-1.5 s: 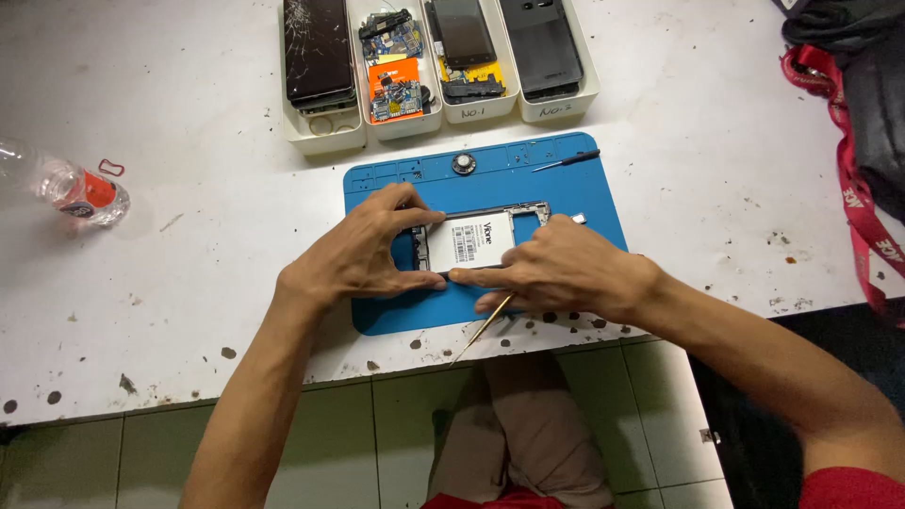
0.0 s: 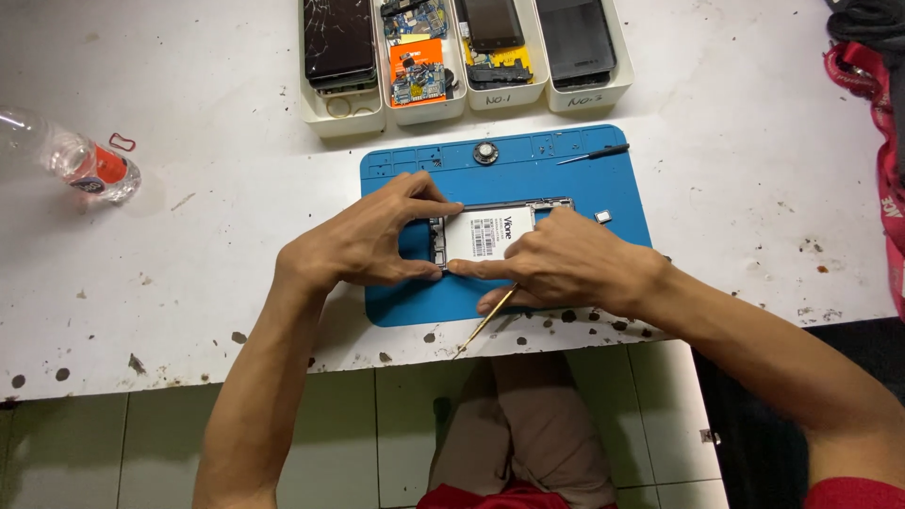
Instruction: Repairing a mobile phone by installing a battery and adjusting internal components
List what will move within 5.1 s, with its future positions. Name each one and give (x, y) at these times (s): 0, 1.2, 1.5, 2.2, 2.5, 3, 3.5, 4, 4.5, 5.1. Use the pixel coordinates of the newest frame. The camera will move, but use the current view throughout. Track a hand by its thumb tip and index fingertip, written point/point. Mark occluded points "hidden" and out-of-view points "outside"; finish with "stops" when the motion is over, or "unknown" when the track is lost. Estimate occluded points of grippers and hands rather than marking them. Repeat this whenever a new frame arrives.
metal spudger pry tool: (488, 318) (558, 318) (496, 319) (462, 246) (444, 264) (447, 296) (471, 292) (557, 237) (485, 283) hidden
right hand: (480, 311)/(456, 266) (549, 314)/(521, 264) (494, 322)/(466, 265) (462, 255)/(448, 262) (463, 267)/(444, 263) (476, 281)/(458, 261) (488, 271)/(469, 255) (525, 259)/(549, 265) (504, 262)/(499, 259) (599, 227)/(603, 250)

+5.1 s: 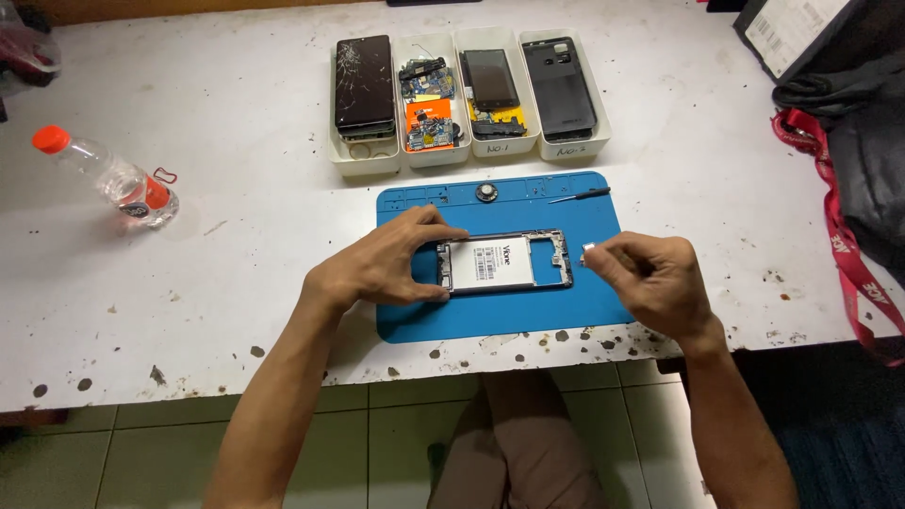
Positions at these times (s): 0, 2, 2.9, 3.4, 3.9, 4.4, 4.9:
metal spudger pry tool: hidden hidden hidden (837, 362) (636, 217) (609, 210) (587, 183)
left hand: (445, 303)/(463, 237) (418, 202)/(414, 194) (419, 201)/(419, 200) (422, 211)/(418, 202) (420, 210)/(412, 216) (437, 224)/(442, 222) (446, 223)/(446, 214)
right hand: (585, 254)/(590, 274) (722, 466)/outside unknown

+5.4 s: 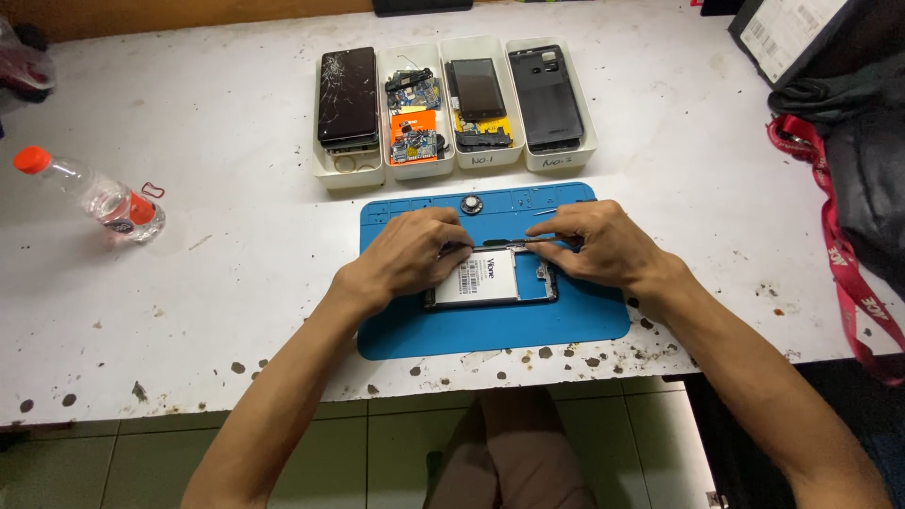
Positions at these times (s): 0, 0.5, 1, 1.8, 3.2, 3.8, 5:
metal spudger pry tool: (530, 242) (495, 268) (495, 273) (493, 280) (498, 274) (488, 269) (446, 286)
left hand: (466, 252)/(468, 250) (461, 253)/(467, 249) (433, 256)/(442, 258) (429, 241)/(433, 230) (447, 314)/(449, 249) (451, 312)/(449, 252) (437, 322)/(436, 209)
right hand: (533, 242)/(527, 235) (509, 257)/(500, 253) (505, 257)/(495, 253) (506, 259)/(491, 248) (501, 308)/(498, 244) (489, 306)/(492, 249) (450, 297)/(445, 257)

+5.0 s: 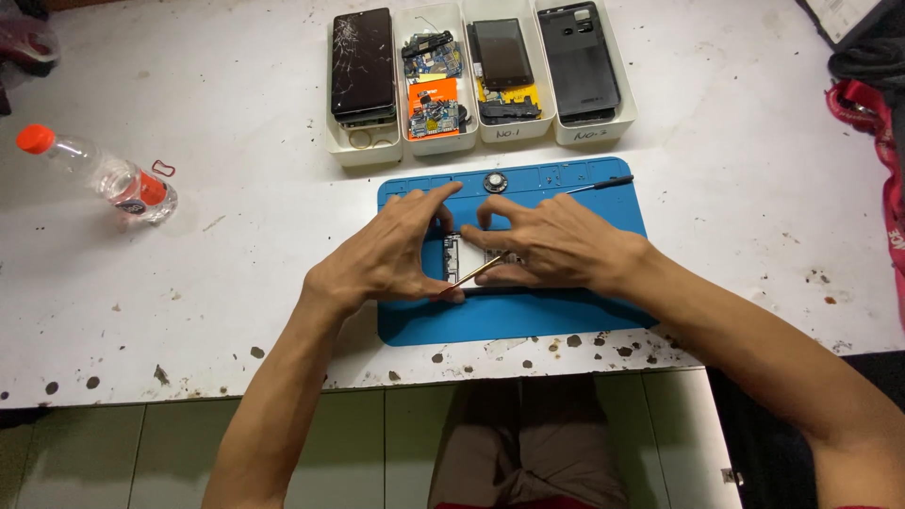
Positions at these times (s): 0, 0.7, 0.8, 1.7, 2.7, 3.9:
metal spudger pry tool: (477, 271) (494, 255) (513, 253) (612, 216) (638, 228) (638, 228)
left hand: (462, 304)/(460, 185) (458, 299)/(460, 205) (458, 299)/(464, 205) (438, 210)/(442, 207) (471, 295)/(470, 234) (469, 299)/(469, 237)
right hand: (476, 279)/(469, 236) (504, 272)/(490, 236) (519, 267)/(513, 235) (636, 217)/(629, 212) (566, 356)/(539, 293) (533, 291)/(528, 225)

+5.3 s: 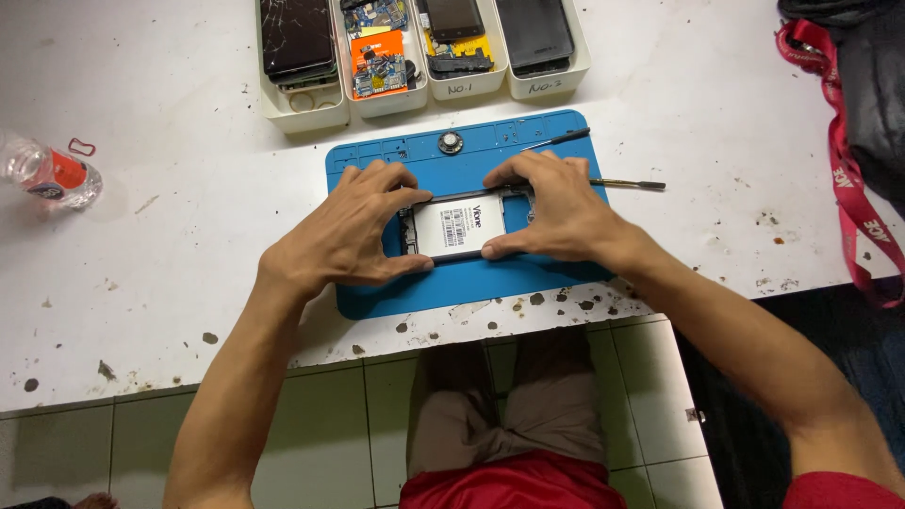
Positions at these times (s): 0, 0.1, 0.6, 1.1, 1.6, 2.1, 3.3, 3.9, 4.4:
left hand: (432, 266)/(430, 201) (432, 266)/(430, 201) (431, 266)/(427, 200) (432, 269)/(429, 204) (431, 267)/(428, 200) (391, 187)/(370, 201) (405, 265)/(414, 227) (412, 266)/(418, 227) (422, 265)/(418, 227)
right hand: (484, 255)/(490, 183) (475, 255)/(489, 185) (502, 213)/(504, 222) (458, 250)/(475, 236) (541, 222)/(524, 217) (515, 271)/(502, 251) (508, 333)/(465, 260) (562, 218)/(558, 213) (514, 275)/(505, 216)

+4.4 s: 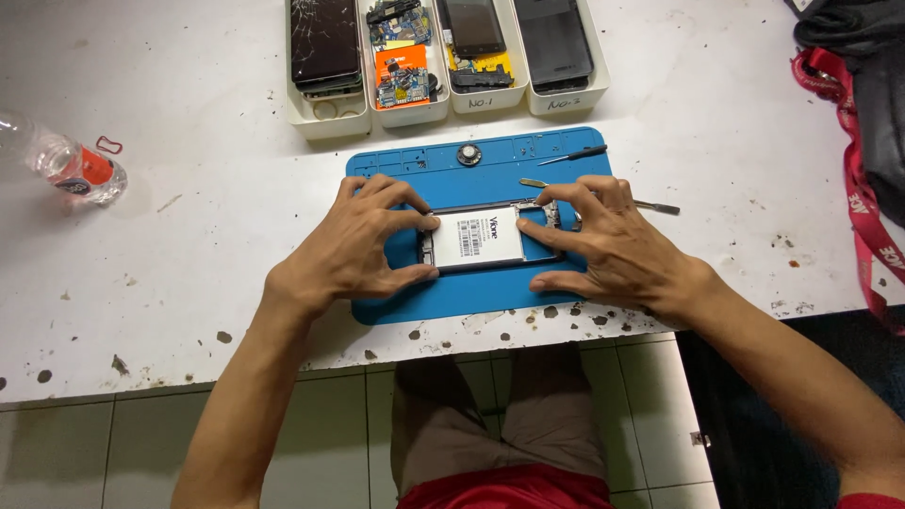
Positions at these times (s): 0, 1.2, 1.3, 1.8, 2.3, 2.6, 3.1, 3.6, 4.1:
right hand: (529, 287)/(521, 228) (516, 347)/(470, 274) (520, 346)/(475, 272) (535, 333)/(489, 266) (563, 335)/(518, 265) (525, 337)/(478, 266) (546, 288)/(539, 272) (531, 327)/(492, 268) (524, 338)/(479, 272)

